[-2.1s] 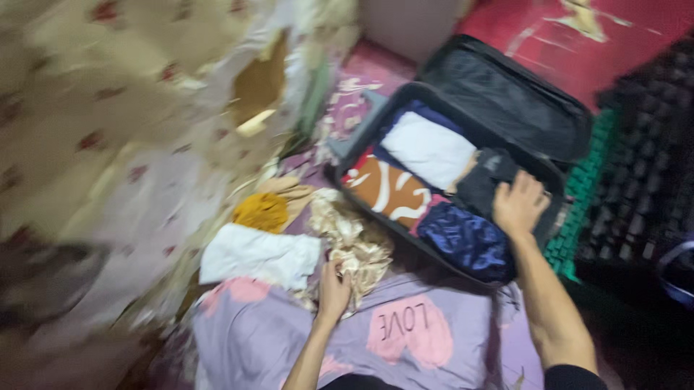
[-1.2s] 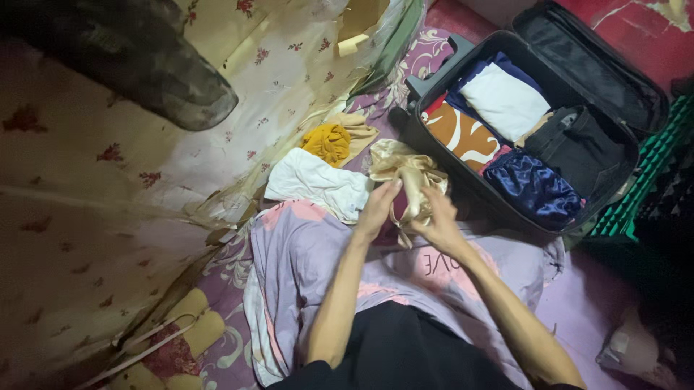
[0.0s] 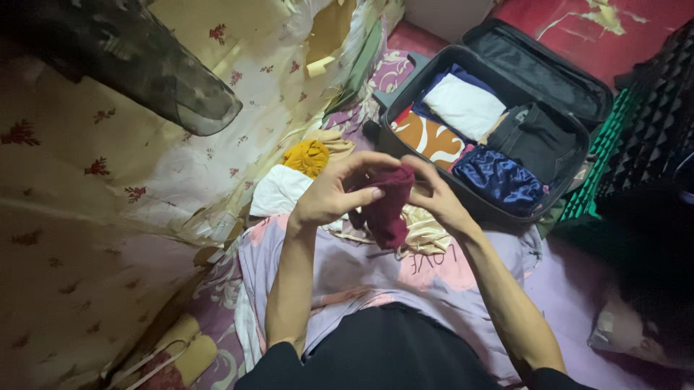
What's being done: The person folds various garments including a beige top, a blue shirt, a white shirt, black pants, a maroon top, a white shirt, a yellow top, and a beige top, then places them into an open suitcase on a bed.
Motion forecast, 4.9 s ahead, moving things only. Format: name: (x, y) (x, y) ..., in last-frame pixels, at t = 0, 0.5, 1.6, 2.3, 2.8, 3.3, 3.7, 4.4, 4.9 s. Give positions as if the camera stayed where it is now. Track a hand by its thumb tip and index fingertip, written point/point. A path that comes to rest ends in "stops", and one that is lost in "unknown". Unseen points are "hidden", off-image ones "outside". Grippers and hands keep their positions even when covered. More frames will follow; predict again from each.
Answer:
maroon top: (387, 203) (430, 207) (430, 186) (418, 197) (413, 238) (407, 225) (412, 237) (391, 242) (378, 214)
left hand: (381, 195)/(395, 164) (370, 225)/(380, 206) (348, 155)/(359, 170) (412, 207)/(412, 194) (394, 207)/(405, 206) (380, 236)/(393, 219) (401, 231)/(409, 219) (363, 234)/(377, 229) (370, 214)/(373, 207)
right hand: (406, 196)/(406, 162) (464, 197)/(461, 182) (528, 165)/(528, 170) (456, 230)/(438, 214) (426, 244)/(414, 226) (415, 235)/(404, 233) (441, 220)/(424, 223) (408, 245)/(394, 247) (434, 241)/(424, 234)

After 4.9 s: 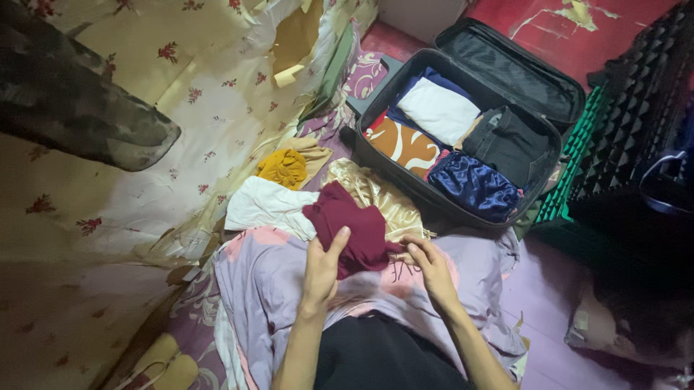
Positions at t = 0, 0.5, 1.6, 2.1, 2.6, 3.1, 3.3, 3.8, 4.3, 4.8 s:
maroon top: (352, 229) (371, 231) (380, 249) (400, 221) (422, 132) (409, 121) (402, 124) (385, 132) stops
left hand: (344, 230)/(347, 221) (352, 230)/(348, 214) (366, 241)/(367, 232) (380, 211)/(382, 204) (399, 124)/(388, 120) (411, 153)/(417, 122) (405, 163)/(409, 134) (406, 155)/(402, 133) (285, 199)/(280, 182) (263, 202)/(245, 197)
right hand: (412, 249)/(403, 241) (411, 256)/(399, 248) (419, 261)/(403, 252) (426, 236)/(420, 224) (447, 145)/(448, 136) (416, 153)/(422, 127) (412, 160)/(416, 132) (412, 157)/(417, 130) (405, 159)/(410, 132) (404, 160)/(408, 133)

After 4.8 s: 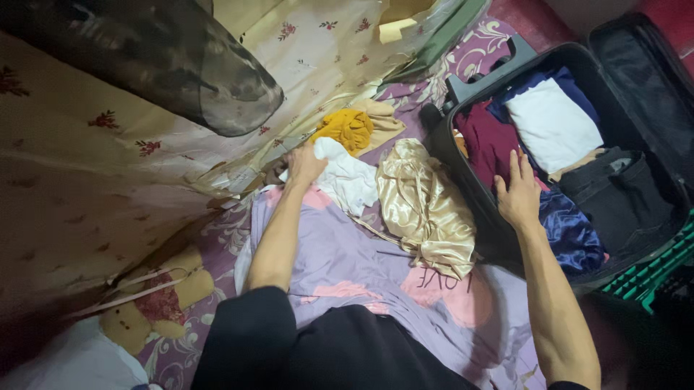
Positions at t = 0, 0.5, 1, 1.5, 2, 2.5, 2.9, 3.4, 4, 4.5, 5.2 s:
white shirt: (340, 175) (392, 158) (379, 181) (391, 190) (385, 211) (422, 199) (451, 227) (456, 220) (468, 208) (472, 251) (440, 268)
left hand: (326, 160)/(311, 148) (398, 162)/(406, 131) (385, 155)/(380, 146) (376, 211)/(380, 195) (327, 209)/(326, 208) (287, 183)/(290, 180) (348, 203)/(329, 173) (343, 184)/(351, 177) (356, 156)/(363, 173) (459, 288)/(454, 244) (423, 244)/(441, 236)
right hand: (495, 179)/(515, 152) (433, 179)/(439, 145) (409, 175)/(423, 160) (377, 218)/(374, 210) (445, 221)/(436, 213) (545, 196)/(539, 194) (588, 204)/(569, 199) (588, 212)/(561, 211) (608, 222)/(581, 214) (478, 286)/(451, 262) (459, 310)/(455, 246)

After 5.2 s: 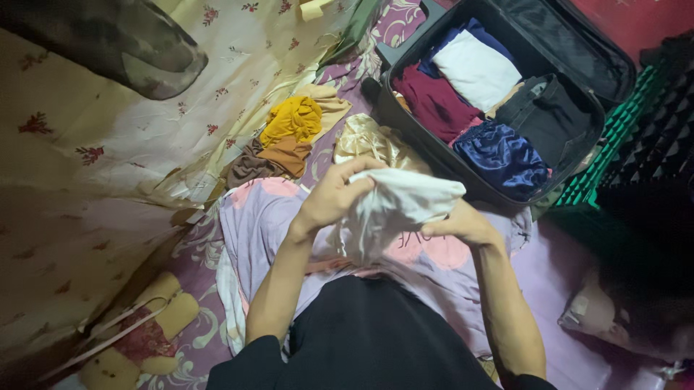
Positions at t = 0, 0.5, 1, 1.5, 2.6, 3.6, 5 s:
white shirt: (396, 206) (400, 184) (391, 198) (388, 217) (436, 184) (512, 45) (490, 50)
left hand: (372, 183)/(386, 172) (369, 191)/(356, 164) (374, 178)/(383, 165) (374, 192)/(380, 176) (353, 200)/(373, 201) (489, 24)/(483, 18) (452, 84)/(458, 71)
right hand: (420, 236)/(404, 184) (406, 205)/(402, 188) (438, 181)/(415, 172) (412, 200)/(401, 192) (457, 201)/(439, 190) (527, 74)/(530, 66) (486, 84)/(513, 65)

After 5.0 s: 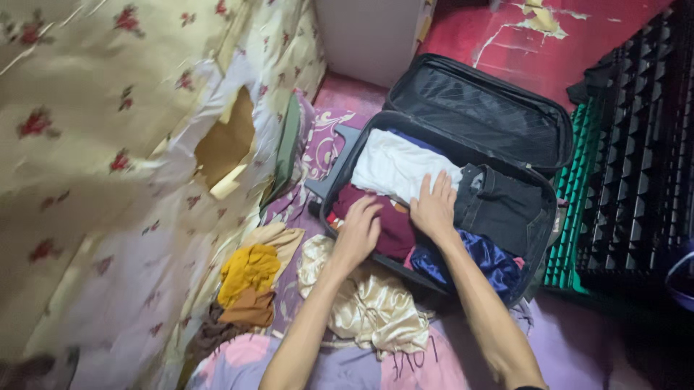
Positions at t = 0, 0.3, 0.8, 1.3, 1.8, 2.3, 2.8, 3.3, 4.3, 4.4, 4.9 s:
white shirt: (401, 168) (390, 183) stops
mustard yellow top: (248, 272) (248, 272) (248, 272) (241, 300) (281, 351) (352, 364) (346, 362) (364, 349) (402, 372) (401, 367) (353, 360)
left hand: (375, 222)/(376, 208) (304, 298)/(299, 282) (240, 313)/(208, 306) (238, 327)/(229, 329) (271, 364)/(265, 361) outside (252, 387)/(275, 381) (249, 360)/(272, 351) (351, 376)/(350, 359) (322, 372)/(318, 360) outside
right hand: (411, 198)/(429, 173) (385, 279)/(387, 260) (377, 358)/(378, 341) (363, 375)/(363, 359) outside/(322, 377) (359, 384)/(355, 369) (416, 388)/(392, 363) (438, 385)/(417, 362) (454, 389)/outside (461, 386)/outside outside/(462, 370)

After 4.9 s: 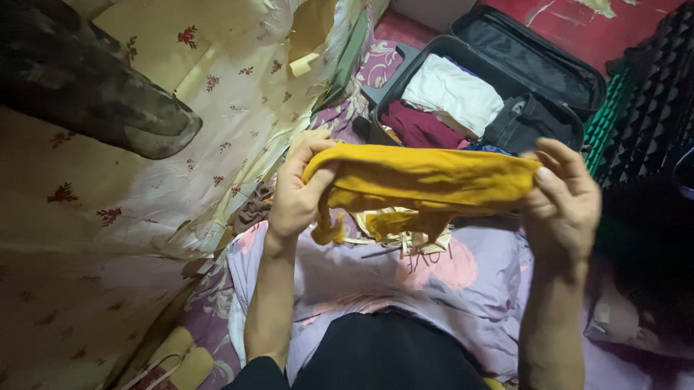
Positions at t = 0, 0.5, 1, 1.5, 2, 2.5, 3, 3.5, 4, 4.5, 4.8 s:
mustard yellow top: (421, 181) (369, 218) (400, 220) (402, 234) (422, 238) (419, 239) (406, 218) (461, 314) (434, 229) (422, 216) (393, 222)
left hand: (333, 167)/(337, 152) (296, 161)/(300, 145) (353, 240)/(339, 215) (352, 265)/(346, 232) (365, 236)/(359, 209) (387, 233)/(394, 218) (308, 213)/(307, 199) (390, 235)/(404, 231) (428, 214)/(419, 165) (412, 235)/(398, 193) (379, 222)/(377, 203)
right hand: (536, 178)/(531, 154) (443, 222)/(422, 193) (433, 215)/(423, 208) (448, 206)/(450, 200) (461, 213)/(451, 199) (471, 221)/(460, 203) (471, 223)/(465, 206) (550, 217)/(525, 237) (448, 207)/(438, 177) (435, 206)/(439, 185) (429, 203)/(436, 180)

